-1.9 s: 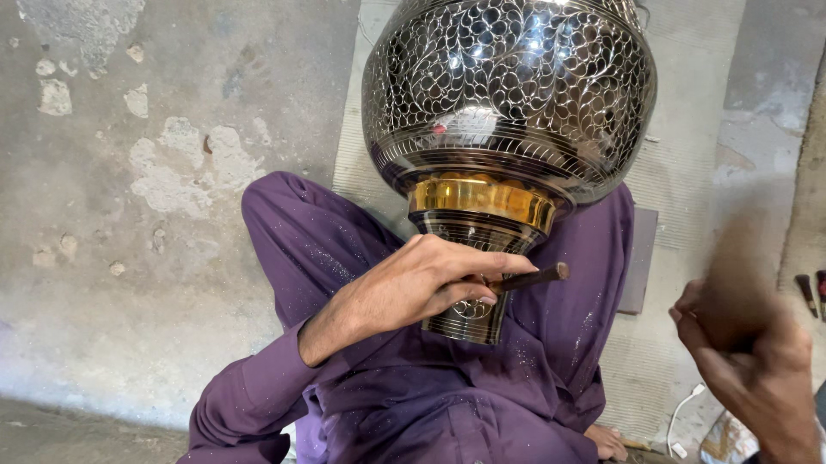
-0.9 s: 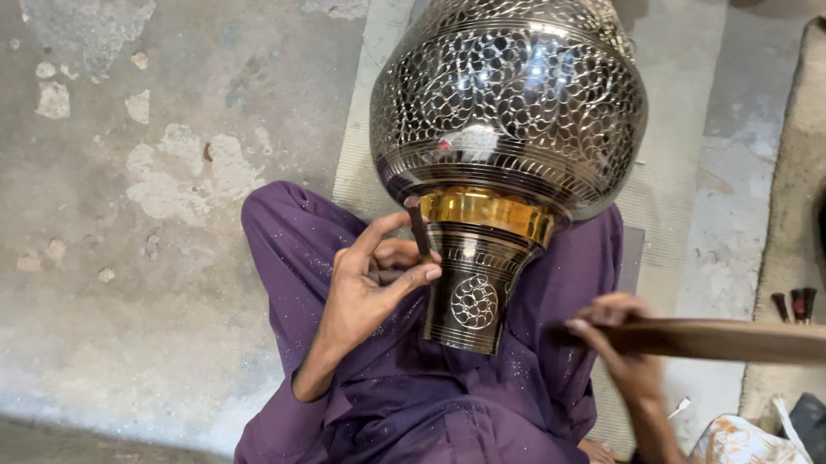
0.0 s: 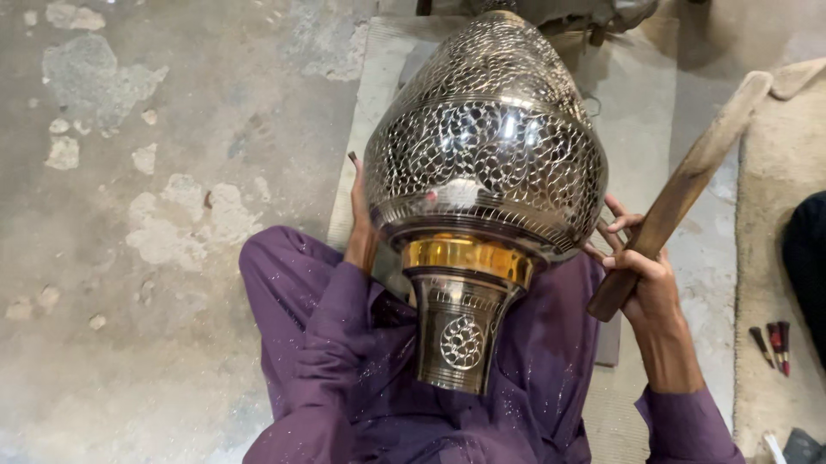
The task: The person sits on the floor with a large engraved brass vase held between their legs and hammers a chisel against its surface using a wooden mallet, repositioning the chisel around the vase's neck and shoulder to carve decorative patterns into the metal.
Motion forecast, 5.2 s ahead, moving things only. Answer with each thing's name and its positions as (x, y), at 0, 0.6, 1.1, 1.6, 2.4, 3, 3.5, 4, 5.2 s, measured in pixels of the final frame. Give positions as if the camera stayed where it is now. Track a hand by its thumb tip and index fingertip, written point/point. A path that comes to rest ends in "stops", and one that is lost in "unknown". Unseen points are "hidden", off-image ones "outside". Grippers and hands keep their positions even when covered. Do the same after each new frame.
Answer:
small dark metal chisel: (356, 168) (339, 131) (337, 119) (353, 248) (480, 260) (491, 260) (497, 264) (507, 272) (517, 284)
wooden mallet stick: (679, 196) (619, 224) (599, 224) (644, 268) (601, 248) (578, 241) (601, 228) (615, 275) (596, 275)
left hand: (347, 126)/(388, 123) (366, 107)/(378, 111) (366, 91)/(376, 91) (358, 251)/(374, 248) (472, 296)/(479, 239) (478, 295)/(488, 240) (480, 299)/(494, 250) (485, 307)/(506, 258) (490, 309)/(520, 263)
right hand: (613, 262)/(616, 222) (580, 248)/(574, 236) (555, 240)/(546, 227) (561, 298)/(579, 278) (604, 321)/(630, 268) (623, 295)/(625, 242) (618, 304)/(614, 239) (609, 311)/(617, 253) (615, 323)/(630, 273)

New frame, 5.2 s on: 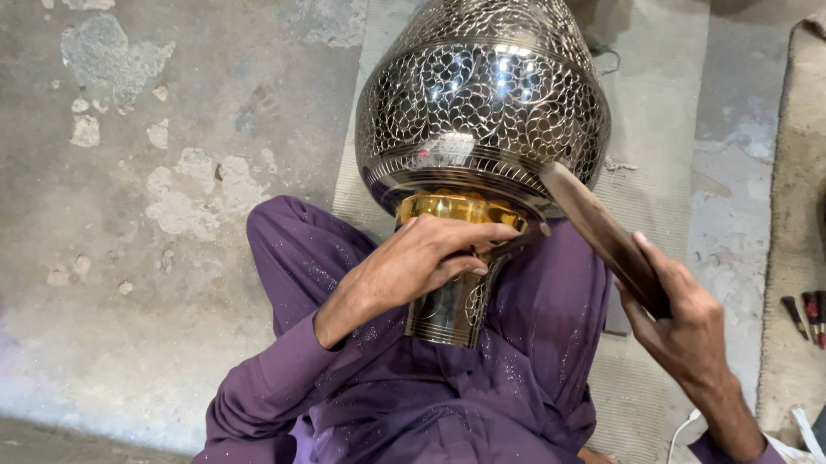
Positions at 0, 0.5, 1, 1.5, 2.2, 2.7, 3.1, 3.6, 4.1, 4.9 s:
small dark metal chisel: (514, 245) (519, 255) (502, 236) (463, 218) (422, 231) (470, 225) (467, 226) (455, 228) (446, 231) (454, 235)
wooden mallet stick: (607, 240) (620, 246) (650, 214) (571, 146) (569, 156) (572, 163) (560, 192) (556, 188) (555, 184) (523, 143)
left hand: (486, 272)/(517, 224) (486, 274)/(525, 237) (479, 264)/(508, 215) (466, 254)/(459, 204) (447, 259)/(417, 219) (470, 263)/(463, 213) (467, 262)/(463, 208) (462, 262)/(450, 214) (464, 265)/(440, 221) (469, 265)/(449, 224)
right hand: (625, 289)/(642, 236) (653, 278)/(669, 230) (642, 253)/(662, 203) (634, 191)/(610, 127) (598, 167)/(546, 125) (645, 209)/(620, 143) (617, 222)/(595, 162) (595, 199)/(554, 151) (591, 197)/(552, 152) (604, 223)/(575, 155)

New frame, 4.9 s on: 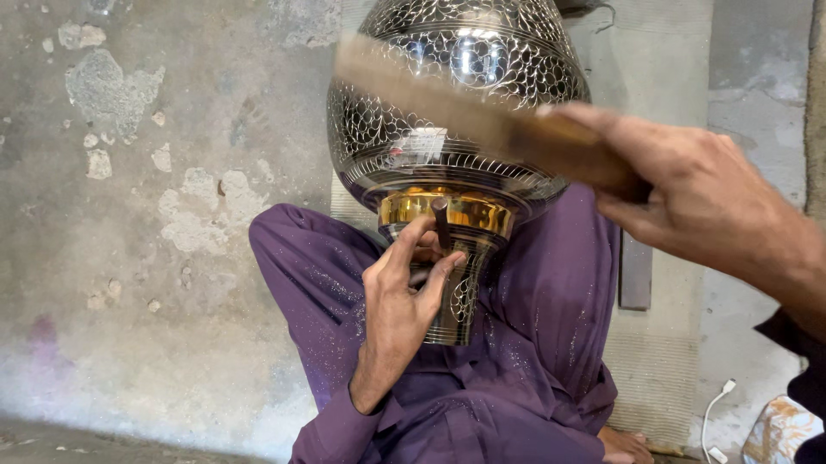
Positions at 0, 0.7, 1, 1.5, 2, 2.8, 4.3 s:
small dark metal chisel: (443, 229) (481, 221) (505, 232) (527, 265) (467, 219) (466, 223) (453, 242)
wooden mallet stick: (503, 125) (604, 118) (582, 213) (592, 253) (688, 324) (536, 177) (511, 190)
left hand: (461, 257)/(436, 219) (475, 257)/(476, 207) (486, 263)/(505, 214) (486, 279)/(523, 249) (463, 260)/(463, 204) (466, 259)/(462, 206) (458, 270)/(449, 221)
right hand: (599, 200)/(560, 132) (608, 228)/(609, 171) (605, 260)/(607, 226) (590, 293)/(606, 276) (553, 311)/(575, 307) (616, 208)/(626, 186) (608, 210)/(598, 180)

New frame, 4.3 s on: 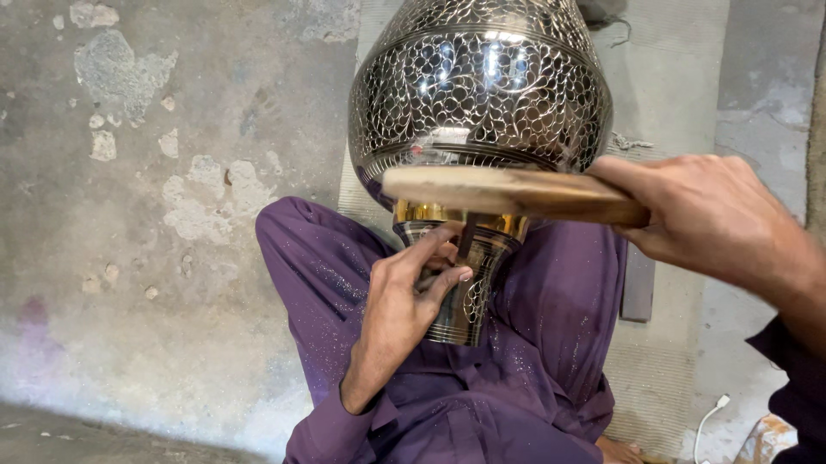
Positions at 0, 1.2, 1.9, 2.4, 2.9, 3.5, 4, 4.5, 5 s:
small dark metal chisel: (465, 242) (500, 234) (517, 255) (500, 248) (496, 243) (508, 231) (542, 258) (539, 262) (531, 222)
wooden mallet stick: (523, 195) (600, 191) (590, 231) (615, 219) (671, 169) (671, 269) (630, 251) (605, 264) (603, 213)
left hand: (468, 271)/(462, 221) (486, 268)/(498, 216) (491, 283)/(517, 237) (478, 280)/(497, 229) (477, 277)/(496, 227) (493, 262)/(515, 204) (505, 270)/(549, 245) (499, 260)/(545, 243) (486, 252)/(519, 212)
right hand: (618, 220)/(609, 190) (602, 244)/(620, 214) (595, 274)/(611, 253) (602, 270)/(618, 253) (610, 261)/(626, 244) (584, 316)/(601, 289) (578, 311)/(594, 295) (579, 310)/(598, 301) (621, 273)/(642, 228)

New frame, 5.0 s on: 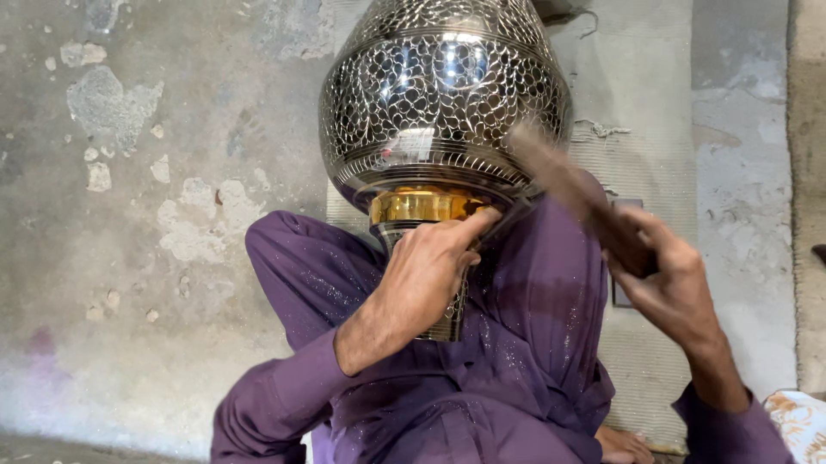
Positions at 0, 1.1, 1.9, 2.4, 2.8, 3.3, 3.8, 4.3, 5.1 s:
small dark metal chisel: (507, 217) (449, 227) (514, 243) (525, 273) (524, 271) (512, 240) (484, 224) (465, 217) (514, 250)
wooden mallet stick: (585, 202) (503, 104) (575, 178) (594, 278) (665, 283) (621, 243) (606, 144) (573, 117) (609, 200)
left hand: (467, 250)/(494, 207) (457, 254)/(440, 212) (480, 264)/(511, 226) (485, 267)/(523, 257) (487, 265)/(523, 254) (465, 250)/(506, 220) (463, 251)/(479, 206) (459, 254)/(458, 208) (484, 275)/(508, 235)
right hand: (608, 260)/(623, 214) (592, 195)/(571, 113) (595, 248)/(620, 189) (565, 322)/(584, 302) (569, 320)/(596, 299) (577, 306)/(598, 266) (609, 233)/(621, 161) (602, 203)/(598, 135) (602, 281)/(643, 224)

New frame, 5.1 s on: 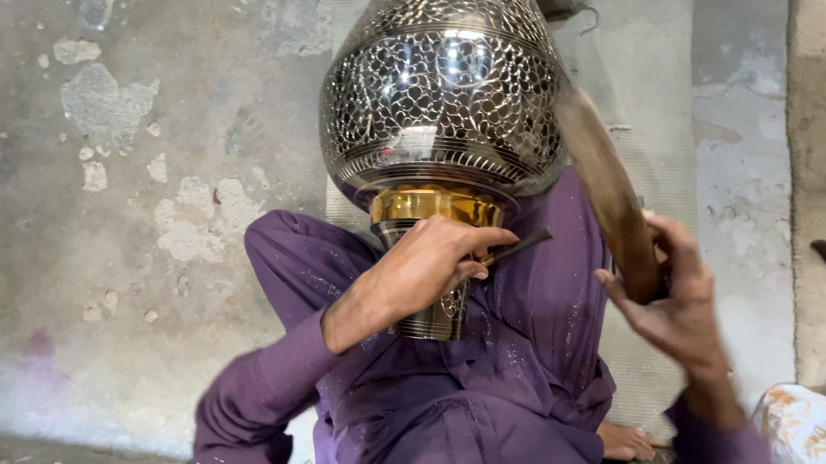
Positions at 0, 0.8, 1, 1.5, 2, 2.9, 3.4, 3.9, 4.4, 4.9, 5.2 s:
small dark metal chisel: (518, 247) (523, 263) (526, 265) (524, 290) (520, 304) (510, 257) (484, 233) (459, 230) (505, 244) (513, 250) (510, 251)
wooden mallet stick: (612, 197) (588, 280) (582, 284) (598, 315) (646, 352) (655, 263) (571, 213) (536, 188) (579, 205) (627, 244) (576, 257)
left hand: (487, 273)/(511, 233) (487, 270)/(524, 247) (488, 266)/(526, 245) (487, 285)/(527, 274) (481, 297)/(523, 288) (470, 276)/(504, 240) (463, 263)/(479, 220) (458, 262)/(455, 215) (476, 274)/(497, 230) (482, 278)/(506, 236) (480, 278)/(505, 236)
right hand: (605, 278)/(646, 220) (555, 341)/(575, 312) (552, 344)/(571, 319) (555, 356)/(575, 341) (557, 361)/(583, 347) (592, 309)/(616, 286) (638, 261)/(627, 207) (631, 231)/(602, 185) (596, 266)/(613, 220) (575, 308)/(595, 277) (578, 308)/(587, 279)

